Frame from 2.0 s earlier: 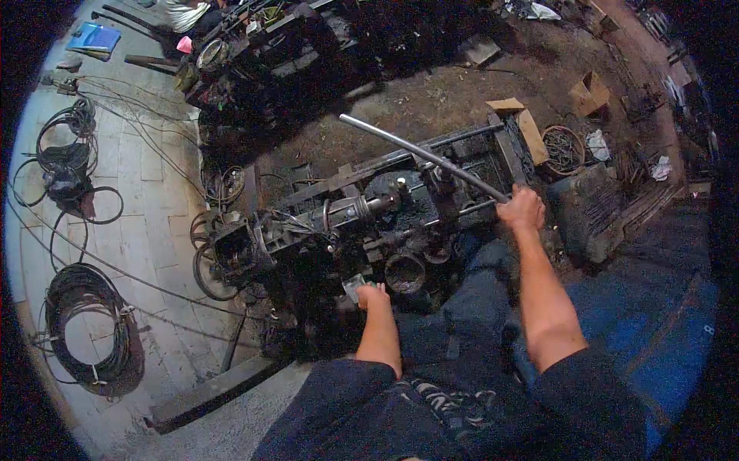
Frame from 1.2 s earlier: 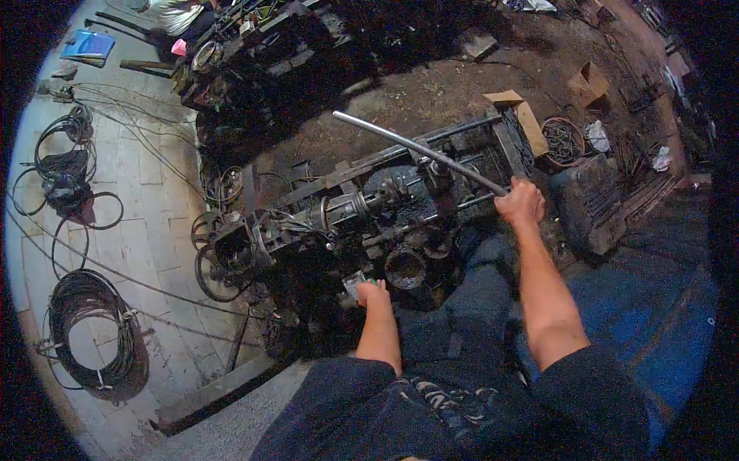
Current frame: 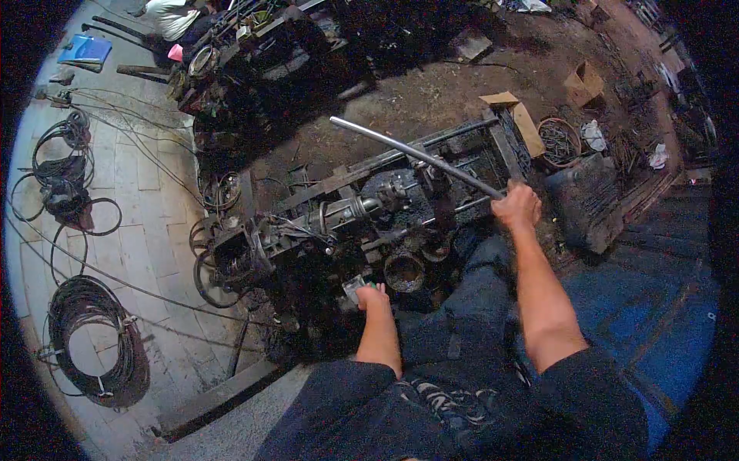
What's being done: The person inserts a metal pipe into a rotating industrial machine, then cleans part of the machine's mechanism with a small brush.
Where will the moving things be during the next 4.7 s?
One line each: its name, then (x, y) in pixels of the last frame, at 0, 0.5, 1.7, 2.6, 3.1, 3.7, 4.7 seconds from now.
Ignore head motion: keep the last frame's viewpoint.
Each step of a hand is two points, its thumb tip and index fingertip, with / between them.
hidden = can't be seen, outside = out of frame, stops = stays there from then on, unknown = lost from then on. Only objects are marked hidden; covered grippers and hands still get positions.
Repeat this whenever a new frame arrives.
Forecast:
long shiny metal pipe: (421, 156) (422, 156) (422, 157) (423, 156) (428, 159) (439, 166) (430, 155)
left hand: (358, 289)/(367, 288) (360, 288)/(367, 287) (359, 287)/(366, 287) (395, 290)/(388, 297) (370, 133)/(362, 125) (359, 117)/(350, 123) (345, 145)/(336, 131)
right hand: (499, 199)/(511, 190) (502, 200)/(510, 189) (502, 200)/(510, 189) (501, 201)/(508, 194) (501, 201)/(510, 193) (500, 202)/(506, 200) (518, 259)/(516, 258)

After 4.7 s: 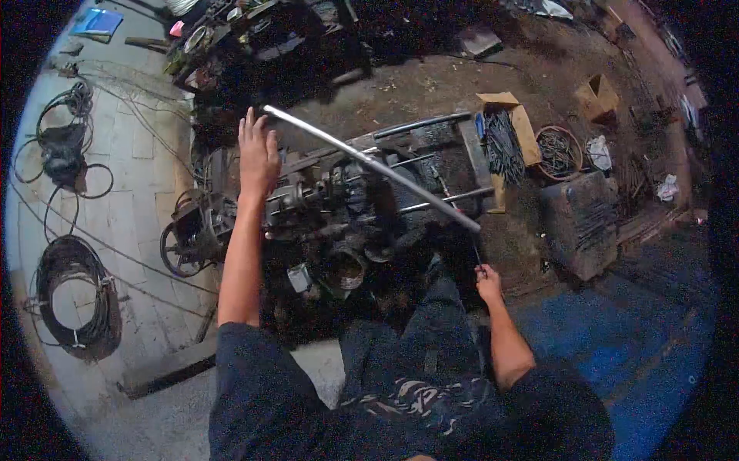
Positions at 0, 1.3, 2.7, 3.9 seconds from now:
thin dark rod-like brush: (478, 258) (205, 272) (167, 248) (175, 235)
left hand: (268, 134)/(262, 119) (163, 264)/(155, 259) (162, 251)/(156, 247) (160, 253)/(158, 253)
right hand: (478, 274)/(477, 272) (196, 264)/(198, 254) (167, 246)/(171, 245) (177, 228)/(179, 225)

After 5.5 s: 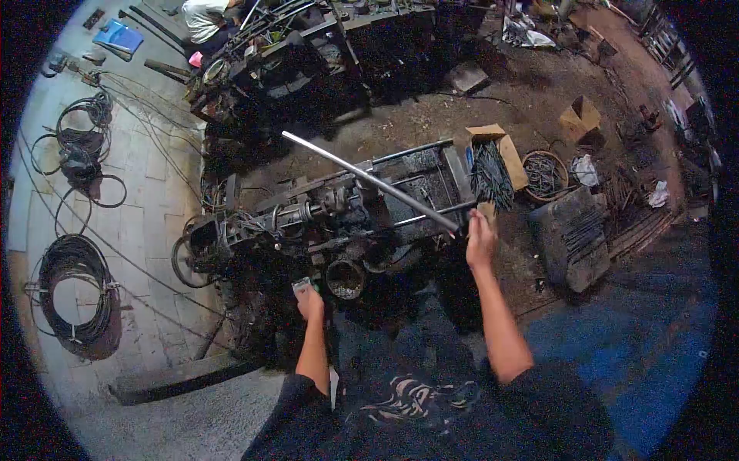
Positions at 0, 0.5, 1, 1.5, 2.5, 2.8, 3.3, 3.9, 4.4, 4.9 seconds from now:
long shiny metal pipe: (372, 179) (362, 173) (361, 169) (359, 168) (361, 170) (364, 169) (374, 173) stops
left hand: (308, 284)/(306, 289) (298, 281)/(301, 282) (299, 277)/(309, 278) (300, 278)/(308, 279) (304, 278)/(307, 280) (314, 275)/(313, 277) (303, 270)/(304, 272) stops
right hand: (472, 217)/(472, 210) (406, 206)/(417, 200) (409, 207)/(419, 199) (408, 208)/(418, 200) (397, 199)/(413, 201) (399, 201)/(412, 203) (457, 233)/(463, 236) (464, 255)/(464, 255) (452, 239)/(458, 232) (437, 234)/(442, 229)

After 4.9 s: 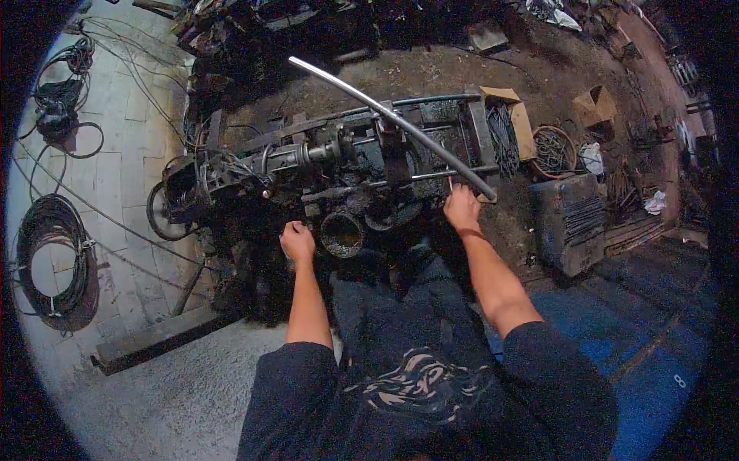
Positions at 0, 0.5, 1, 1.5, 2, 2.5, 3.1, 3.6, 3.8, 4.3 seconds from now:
right hand: (451, 196)/(457, 191) (441, 179)/(448, 169) (447, 165)/(453, 157) (448, 164)/(456, 158) (450, 163)/(459, 160) (451, 159)/(461, 154) (451, 158)/(459, 152) (450, 157)/(460, 149) stops

